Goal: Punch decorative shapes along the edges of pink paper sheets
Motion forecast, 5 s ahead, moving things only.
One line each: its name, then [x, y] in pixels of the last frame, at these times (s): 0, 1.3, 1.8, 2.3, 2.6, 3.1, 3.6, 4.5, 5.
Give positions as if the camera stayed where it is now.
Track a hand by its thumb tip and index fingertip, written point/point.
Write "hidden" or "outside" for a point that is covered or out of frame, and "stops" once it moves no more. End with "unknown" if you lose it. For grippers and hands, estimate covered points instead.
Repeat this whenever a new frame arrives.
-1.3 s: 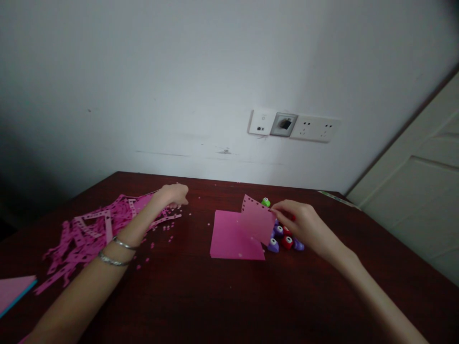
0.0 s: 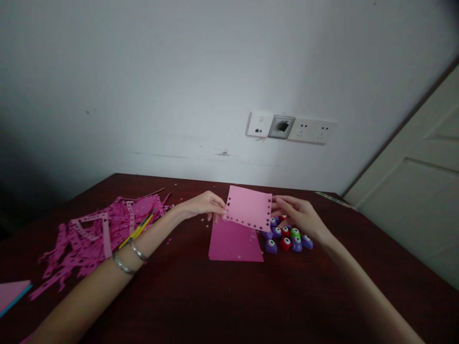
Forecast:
light pink paper with punched edges: [249, 207] [244, 209] [243, 211] [233, 234] [234, 238] [234, 238] [234, 238] [234, 237] [175, 209]
dark pink square paper stack: [235, 238] [235, 238] [235, 238] [235, 238] [235, 238] [235, 238] [235, 238] [236, 239] [124, 206]
left hand: [227, 214]/[227, 216] [225, 209]/[224, 213] [224, 211]/[222, 215] [216, 224]/[216, 228] [217, 232]/[213, 236] [222, 222]/[222, 215] [226, 221]/[227, 213] [226, 216]/[227, 217] [134, 181]/[135, 181]
right hand: [275, 203]/[269, 200] [266, 214]/[264, 213] [266, 216]/[263, 214] [261, 224]/[258, 216] [270, 216]/[267, 209] [268, 220]/[261, 218] [239, 233]/[236, 220] [239, 233]/[242, 228] [185, 207]/[191, 205]

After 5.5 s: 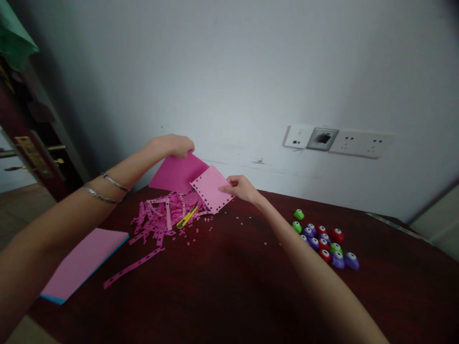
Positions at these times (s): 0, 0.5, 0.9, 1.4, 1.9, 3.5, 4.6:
light pink paper with punched edges: [213, 189] [254, 204] [266, 217] [264, 217] [272, 207] [329, 209] [279, 270]
dark pink square paper stack: [179, 175] [242, 196] [260, 209] [263, 210] [273, 200] [337, 200] [274, 261]
left hand: [184, 157]/[186, 157] [238, 182]/[236, 184] [255, 200]/[257, 196] [248, 206]/[250, 201] [250, 201]/[254, 193] [287, 241]/[285, 226] unknown
right hand: [221, 189]/[226, 191] [262, 201]/[265, 201] [274, 218]/[282, 212] [272, 217]/[272, 212] [280, 209]/[281, 207] [333, 213]/[340, 207] [306, 259]/[305, 245]

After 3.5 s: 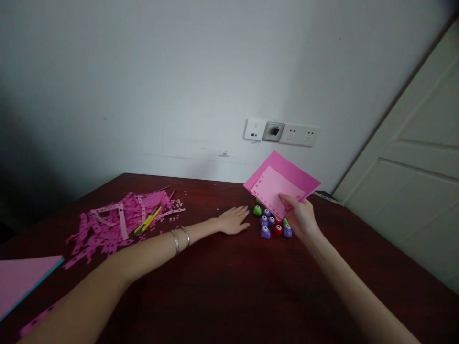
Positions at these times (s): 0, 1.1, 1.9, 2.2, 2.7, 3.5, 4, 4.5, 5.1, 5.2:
light pink paper with punched edges: [277, 192] [242, 253] [242, 252] [242, 252] [242, 252] [242, 252] [242, 252] [242, 252] [245, 251] [247, 251]
dark pink square paper stack: [282, 183] [238, 247] [238, 246] [238, 246] [238, 246] [238, 246] [238, 246] [238, 246] [241, 244] [243, 244]
bunch of colorful craft punches: [273, 222] [273, 222] [272, 213] [260, 202] [239, 189] stops
right hand: [280, 195]/[285, 189] [263, 238]/[262, 226] [276, 228]/[284, 198] [264, 215]/[268, 188] [242, 202]/[246, 179] [250, 200]/[252, 183] [260, 233]/[255, 226] [254, 279]/[247, 242] unknown

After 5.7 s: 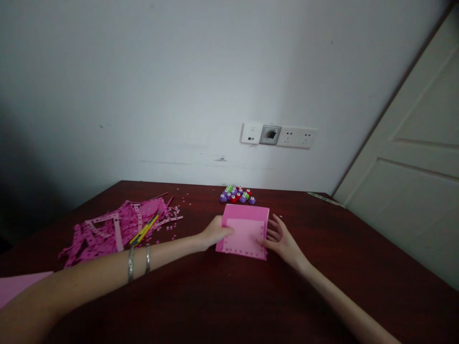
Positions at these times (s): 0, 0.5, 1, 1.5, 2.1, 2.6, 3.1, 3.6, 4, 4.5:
light pink paper with punched edges: [244, 237] [241, 223] [281, 200] [277, 216] [242, 238] stops
dark pink square paper stack: [243, 229] [241, 221] [286, 194] [278, 211] [240, 233] stops
yellow utility knife: [145, 229] [145, 229] [145, 229] [145, 229] [145, 229] [145, 229] [139, 226] [240, 207] [273, 219] [274, 232]
left hand: [232, 233]/[238, 228] [234, 221]/[234, 211] [276, 264]/[287, 252] [229, 217]/[225, 207] [207, 205]/[210, 204] [156, 222]/[154, 217] [143, 223]/[137, 222] [245, 214]/[241, 221] [238, 227]/[235, 221] [237, 235]/[235, 226]
right hand: [260, 240]/[268, 216] [252, 227]/[250, 218] [285, 205]/[290, 201] [284, 219]/[287, 213] [251, 233]/[250, 229] [262, 232]/[262, 229] [260, 236]/[256, 235] [235, 224]/[235, 200] [269, 223]/[266, 217] [270, 235]/[268, 226]

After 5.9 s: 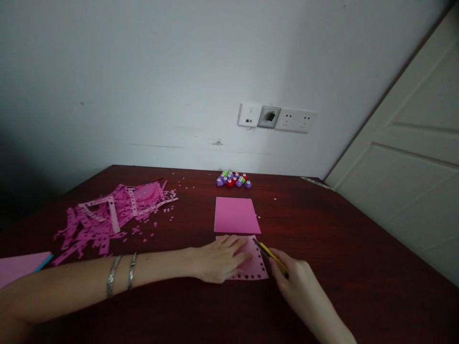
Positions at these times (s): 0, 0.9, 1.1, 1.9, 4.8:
light pink paper with punched edges: [245, 258] [245, 258] [244, 257] [244, 258] [231, 284]
yellow utility knife: [271, 255] [263, 246] [262, 246] [261, 247] hidden
left hand: [244, 274]/[252, 256] [240, 274]/[253, 250] [240, 273]/[253, 248] [241, 274]/[254, 248] [243, 261]/[246, 246]

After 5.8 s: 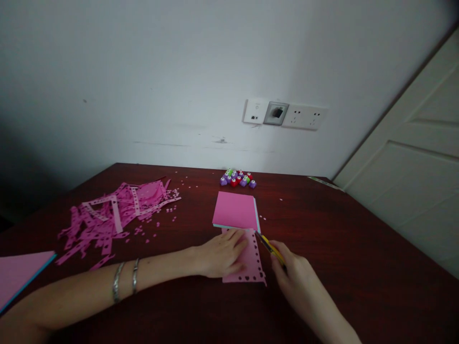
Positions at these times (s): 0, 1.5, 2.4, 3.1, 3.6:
yellow utility knife: [272, 249] hidden [263, 257] [270, 282] hidden
left hand: [245, 268]/[249, 242] [249, 269]/[254, 235] stops

